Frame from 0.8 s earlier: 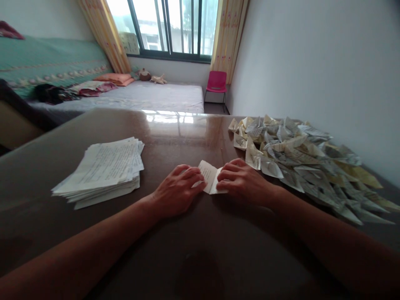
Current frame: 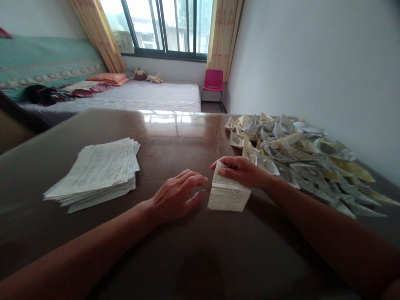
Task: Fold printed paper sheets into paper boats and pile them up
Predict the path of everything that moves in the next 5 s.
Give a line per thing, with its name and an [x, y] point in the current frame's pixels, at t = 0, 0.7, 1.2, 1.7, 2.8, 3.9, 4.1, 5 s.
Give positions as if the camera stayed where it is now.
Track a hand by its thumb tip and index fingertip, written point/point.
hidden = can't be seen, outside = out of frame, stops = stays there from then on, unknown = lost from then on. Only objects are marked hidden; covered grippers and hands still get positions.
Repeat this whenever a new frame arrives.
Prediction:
white printed paper being folded: [228, 190] [204, 178] [204, 180] [205, 180] [209, 180] [206, 183] [207, 182] [207, 180]
left hand: [203, 193]/[208, 187] [199, 187]/[200, 186] [195, 199]/[202, 198] [195, 199]/[200, 197] [199, 201]/[208, 196] [203, 205]/[207, 203] [203, 203]/[208, 203] [201, 186]/[196, 189]
right hand: [219, 173]/[212, 171] [210, 197]/[207, 185] [216, 192]/[218, 196] [215, 188]/[224, 189] [232, 202]/[230, 203] [220, 184]/[213, 185] [217, 196]/[211, 194] [218, 198]/[208, 195]

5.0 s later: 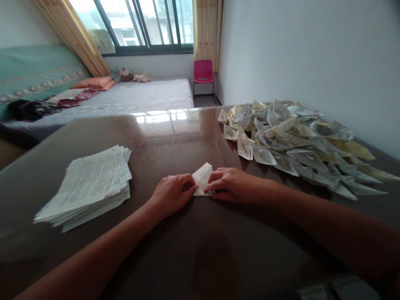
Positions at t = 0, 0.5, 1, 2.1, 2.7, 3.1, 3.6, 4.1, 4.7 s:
white printed paper being folded: [202, 180] [203, 180] [203, 179] [201, 185] [214, 196] [215, 200] [212, 199] [200, 188] [203, 182]
left hand: [196, 187]/[192, 190] [196, 185]/[193, 184] [192, 201]/[202, 191] [193, 194]/[201, 190] [199, 199]/[208, 194] [200, 198]/[209, 192] [197, 192]/[206, 188] [193, 188]/[201, 182] [198, 196]/[202, 186]
right hand: [215, 198]/[205, 196] [213, 198]/[209, 197] [217, 204]/[209, 196] [213, 190]/[209, 188] [211, 176]/[205, 165] [212, 182]/[211, 180] [211, 180]/[212, 179] [211, 178]/[208, 177] [211, 191]/[209, 178]

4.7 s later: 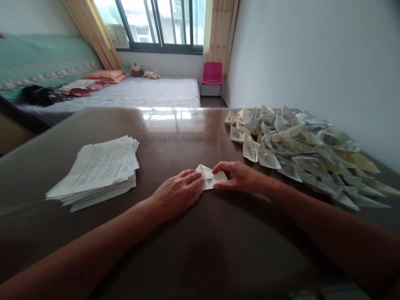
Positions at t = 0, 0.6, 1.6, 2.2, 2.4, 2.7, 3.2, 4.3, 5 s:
white printed paper being folded: [208, 178] [207, 178] [203, 179] [202, 180] [202, 180] [206, 177] [202, 176] [202, 180] [204, 206]
left hand: [202, 191]/[207, 182] [198, 191]/[201, 187] [196, 181]/[196, 184] [191, 175]/[189, 176] [191, 176]/[191, 172] [196, 191]/[205, 181] [192, 190]/[203, 180] [182, 189]/[185, 190] [203, 187]/[201, 188]
right hand: [215, 187]/[213, 175] [216, 191]/[214, 177] [213, 177]/[213, 179] [213, 174]/[216, 172] [213, 174]/[216, 172] [214, 173]/[216, 173] [213, 184]/[206, 179] [211, 179]/[215, 173] [206, 181]/[206, 173]

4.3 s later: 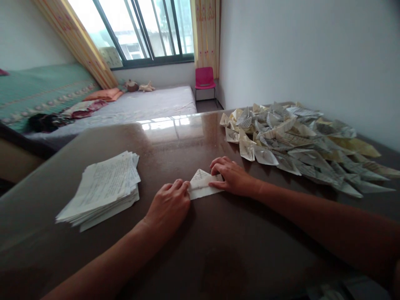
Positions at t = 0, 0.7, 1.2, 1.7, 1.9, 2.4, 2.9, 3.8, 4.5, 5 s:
white printed paper being folded: [202, 185] [207, 211] [201, 172] [203, 179] [203, 179] [201, 183] [202, 182] [204, 181] stops
left hand: [183, 197]/[187, 197] [204, 192]/[201, 194] [195, 177]/[191, 170] [196, 189]/[199, 185] [193, 189]/[197, 186] [192, 197]/[195, 196] [194, 191]/[193, 196] [191, 182]/[192, 182] [191, 183]/[195, 181] [197, 194]/[208, 184]
right hand: [211, 184]/[214, 177] [205, 187]/[205, 178] [211, 179]/[211, 177] [211, 182]/[211, 183] [212, 183]/[212, 184] [214, 189]/[213, 192] [215, 189]/[213, 191] [216, 179]/[216, 179] stops

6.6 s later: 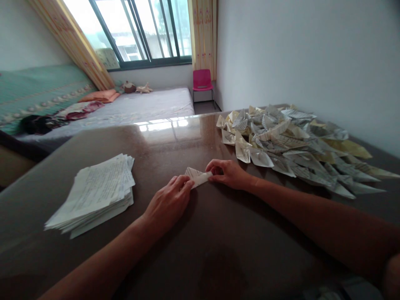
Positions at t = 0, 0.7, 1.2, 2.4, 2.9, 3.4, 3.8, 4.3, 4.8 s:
white printed paper being folded: [196, 178] [197, 187] [198, 189] [200, 187] [199, 185] [199, 188] [200, 187] [200, 189] [193, 181]
left hand: [189, 192]/[194, 186] [196, 199]/[201, 194] [200, 202]/[206, 195] [198, 193]/[202, 181] [199, 197]/[205, 192] [196, 189]/[200, 178] [196, 189]/[202, 180] [196, 190]/[201, 183] [202, 197]/[203, 192]
right hand: [210, 180]/[208, 174] [208, 176]/[210, 179] [210, 189]/[213, 188] [206, 186]/[210, 184] [213, 191]/[210, 191] [211, 190]/[215, 190] [206, 189]/[210, 185] [207, 188]/[207, 188] [210, 188]/[208, 186]

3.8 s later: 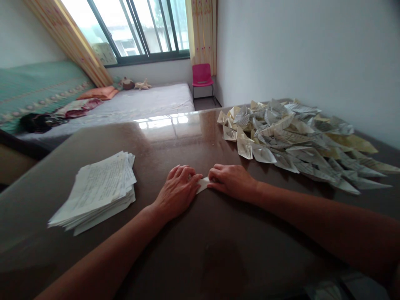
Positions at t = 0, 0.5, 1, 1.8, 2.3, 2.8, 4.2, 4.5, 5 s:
white printed paper being folded: [201, 184] [202, 186] [194, 178] [206, 179] [209, 182] stops
left hand: [198, 186]/[203, 177] [198, 187]/[203, 180] [204, 194]/[205, 189] [201, 197]/[202, 198] [204, 200]/[209, 193] [204, 192]/[213, 183] stops
right hand: [208, 186]/[212, 181] [209, 185]/[209, 185] [212, 184]/[210, 182] [219, 204]/[202, 207] [219, 164]/[212, 165] [219, 168]/[211, 170] [214, 173]/[210, 172] [220, 173]/[210, 170] [225, 165]/[212, 159]

